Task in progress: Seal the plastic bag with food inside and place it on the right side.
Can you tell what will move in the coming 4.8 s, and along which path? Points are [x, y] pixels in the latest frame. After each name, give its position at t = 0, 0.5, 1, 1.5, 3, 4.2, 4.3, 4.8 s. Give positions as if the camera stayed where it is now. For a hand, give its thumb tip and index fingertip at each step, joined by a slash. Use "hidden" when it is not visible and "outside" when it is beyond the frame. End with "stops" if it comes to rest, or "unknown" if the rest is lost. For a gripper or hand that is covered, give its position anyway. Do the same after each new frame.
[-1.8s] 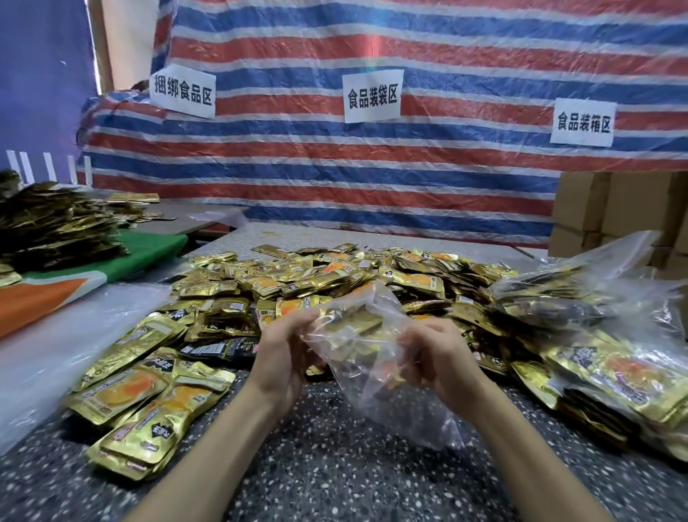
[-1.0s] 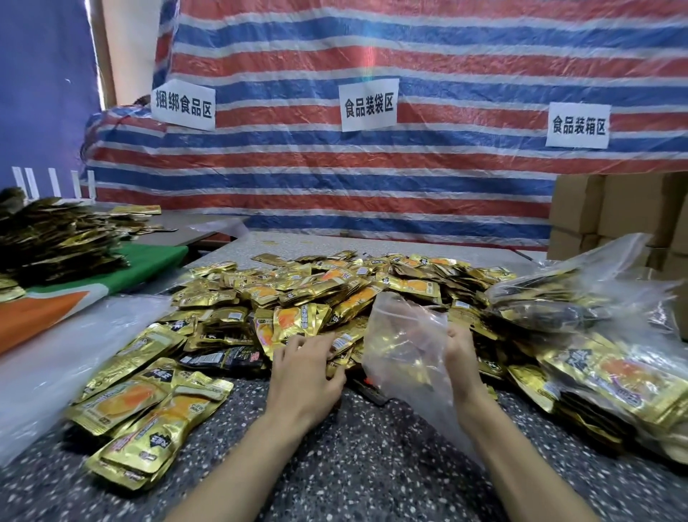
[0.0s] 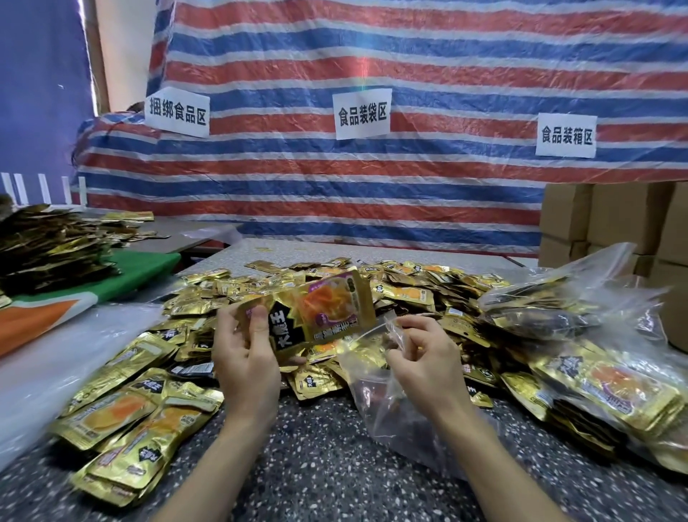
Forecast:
clear zip plastic bag: [392, 398] [414, 406] [432, 393] [378, 396] [403, 371] [398, 413] stops
bundle of gold food packets: [306, 312] [336, 356] [336, 356] [357, 364] [407, 393] [416, 429] [412, 434] [423, 450]
bundle of gold food packets: hidden hidden hidden hidden [323, 364] [321, 326] [324, 331] [342, 371]
left hand: [260, 306]/[265, 309] [317, 325]/[321, 331] [298, 314]/[302, 307] [324, 314]/[333, 316] [313, 340]/[312, 348] [286, 318]/[296, 316] [294, 320]/[304, 324] [316, 336]/[327, 351]
right hand: [392, 357]/[406, 373] [372, 337]/[372, 360] [403, 336]/[383, 347] [352, 371]/[360, 334] [404, 315]/[408, 308] [383, 335]/[374, 336] stops

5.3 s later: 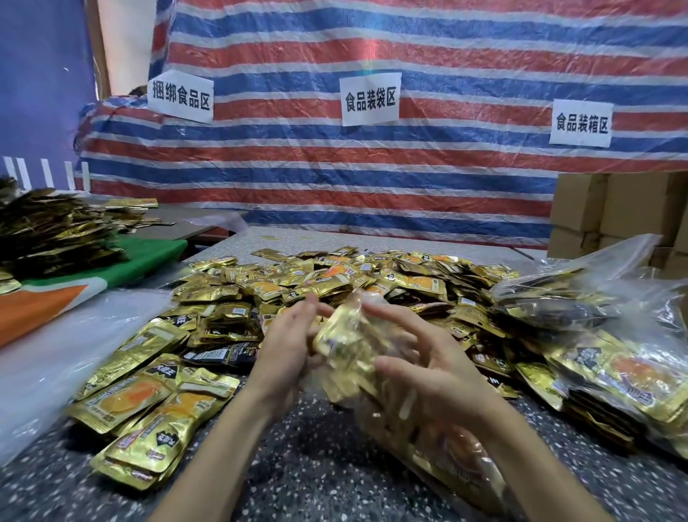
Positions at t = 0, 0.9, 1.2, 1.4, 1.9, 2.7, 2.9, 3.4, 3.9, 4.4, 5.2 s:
clear zip plastic bag: [403, 409] [414, 367] [409, 330] [407, 335] [396, 319] [401, 330] [401, 329] [403, 337] [396, 332] [383, 336] [380, 333]
bundle of gold food packets: [441, 452] [390, 398] [367, 359] [366, 362] [363, 356] [370, 364] [371, 364] [371, 368] [372, 368] [368, 373] [367, 371]
bundle of gold food packets: [360, 361] [411, 394] [372, 368] [370, 370] [365, 366] [372, 372] [373, 371] [374, 375] [374, 373] [370, 377] [369, 377]
left hand: [322, 295]/[341, 317] [335, 262]/[365, 290] [344, 229]/[369, 258] [331, 242]/[349, 259] [320, 235]/[340, 247] [343, 249]/[354, 267] [338, 246]/[353, 267] [364, 258]/[364, 280] [356, 260]/[365, 277] [354, 253]/[363, 270] [345, 255]/[353, 266]
right hand: [375, 359]/[364, 306] [443, 302]/[455, 296] [466, 287]/[492, 258] [465, 281]/[442, 277] [484, 240]/[469, 247] [483, 259]/[477, 272] [471, 262]/[462, 275] [473, 279]/[471, 289] [411, 258]/[408, 236] [360, 260]/[364, 262] [389, 270]/[392, 276]

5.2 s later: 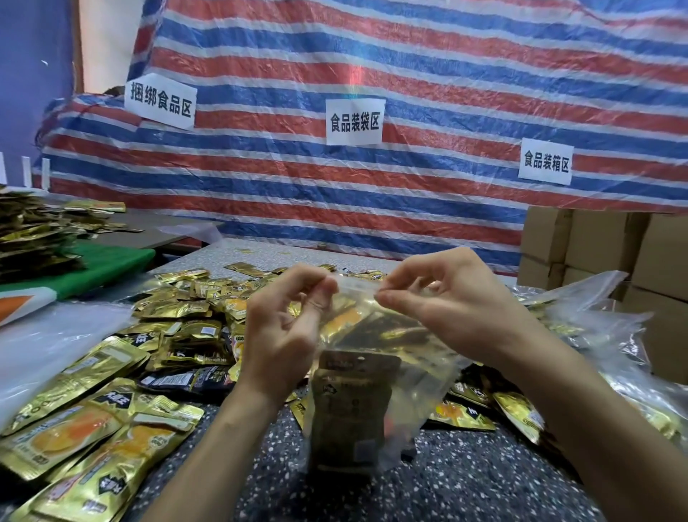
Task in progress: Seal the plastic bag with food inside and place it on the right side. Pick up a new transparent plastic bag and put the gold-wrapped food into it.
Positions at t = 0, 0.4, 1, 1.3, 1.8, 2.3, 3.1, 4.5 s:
clear zip plastic bag: [371, 371] [385, 369] [427, 366] [470, 361] [503, 372] [511, 278] [573, 325] [573, 325]
bundle of gold food packets: [349, 407] [351, 405] [352, 403] [355, 401] [354, 399] [454, 300] hidden hidden
bundle of gold food packets: [351, 414] [353, 411] [354, 412] [356, 411] [355, 408] [453, 302] hidden hidden
left hand: [331, 279]/[339, 292] [325, 279]/[334, 291] [310, 276]/[322, 288] [307, 276]/[317, 290] [322, 277]/[341, 291] [406, 363]/[397, 324] [382, 342]/[382, 325] [30, 383]/outside
right hand: [376, 297]/[380, 304] [418, 305]/[423, 309] [468, 306]/[472, 312] [435, 323]/[429, 311] [362, 448]/[354, 402] [452, 309]/[458, 300] [381, 339]/[380, 336] [348, 385]/[352, 394]

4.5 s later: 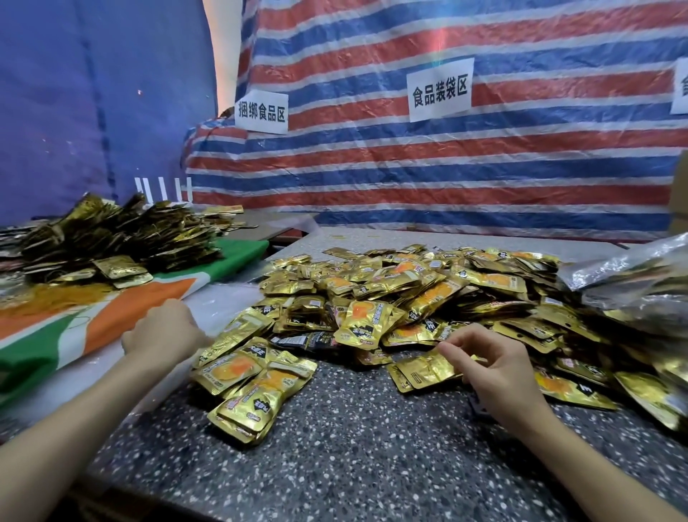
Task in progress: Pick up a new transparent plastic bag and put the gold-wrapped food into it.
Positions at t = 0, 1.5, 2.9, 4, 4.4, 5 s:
clear zip plastic bag with red strip: [188, 344] [439, 383] [440, 384] [415, 387] [442, 407] [453, 425]
left hand: [205, 335]/[189, 338] [436, 352]/[425, 365] [450, 360]/[445, 368] [398, 300]/[421, 299] [442, 347]/[389, 342] [421, 353]/[442, 328]
right hand: [438, 348]/[443, 356] [449, 340]/[463, 364] [444, 345]/[450, 358] [453, 380]/[429, 343] [464, 374]/[495, 399] [460, 348]/[475, 360]

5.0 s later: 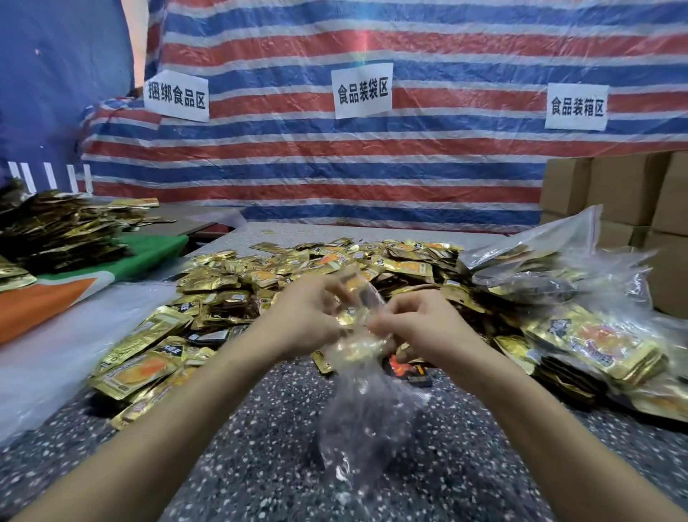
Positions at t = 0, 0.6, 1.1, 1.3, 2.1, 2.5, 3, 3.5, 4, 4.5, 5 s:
clear zip plastic bag with red strip: [363, 393] [400, 390] [402, 403] [391, 401] [369, 356] [366, 367] [364, 369] [372, 376] [387, 369] stops
bundle of gold food packets: [289, 311] [289, 311] [311, 311] [303, 274] [367, 345] [372, 391] [370, 391] [376, 385] [386, 385] [384, 385] [389, 392]
bundle of gold food packets: hidden hidden hidden hidden hidden [294, 310] [297, 286] [350, 272] [360, 289] [351, 280] [350, 289]
left hand: [336, 333]/[355, 308] [370, 362]/[358, 347] [315, 284]/[303, 296] [307, 249]/[300, 251] [333, 235]/[335, 249] [309, 332]/[294, 297] [285, 271]/[287, 279] [344, 237]/[335, 247] [364, 252]/[360, 260] [358, 241]/[352, 247] [365, 255]/[358, 263]
right hand: [370, 325]/[381, 334] [416, 316]/[430, 328] [405, 332]/[418, 342] [394, 328]/[407, 337] [374, 263]/[366, 280] [388, 306]/[375, 309] [385, 310]/[375, 315] [390, 312]/[377, 316] [400, 307]/[387, 306] [382, 315]/[368, 314] [386, 316]/[373, 311]

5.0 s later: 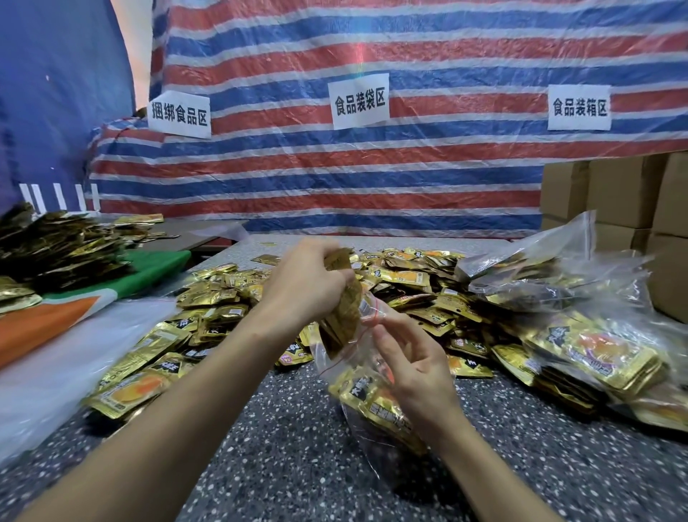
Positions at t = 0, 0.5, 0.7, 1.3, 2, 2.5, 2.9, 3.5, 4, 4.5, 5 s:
clear zip plastic bag with red strip: [371, 387] [370, 401] [373, 398] [388, 364] [371, 363] [349, 363] [349, 344] [349, 358] [350, 367] [368, 364] [343, 382]
bundle of gold food packets: [378, 407] [376, 417] [380, 414] [395, 397] [379, 420] [350, 422] [349, 394] [339, 436] [325, 399] [343, 398] [328, 404]
bundle of gold food packets: [339, 303] [334, 317] [335, 316] [378, 332] [364, 335] [350, 329] [349, 325] [360, 348] [361, 410] [370, 402] [358, 404]
left hand: [354, 268]/[346, 277] [347, 269]/[350, 279] [338, 263]/[340, 275] [404, 282]/[375, 279] [337, 254]/[342, 275] [291, 262]/[328, 256] [285, 270]/[289, 259] [280, 245]/[289, 246] [283, 255]/[289, 253] [307, 274]/[310, 281] [325, 263]/[330, 266]
right hand: [374, 330]/[361, 325] [367, 331]/[353, 317] [368, 332]/[355, 320] [413, 302]/[400, 287] [391, 320]/[407, 266] [403, 310]/[398, 286] [404, 293]/[402, 254] [441, 293]/[430, 280] [435, 283]/[430, 273] [426, 272]/[423, 251] [322, 281]/[319, 272]

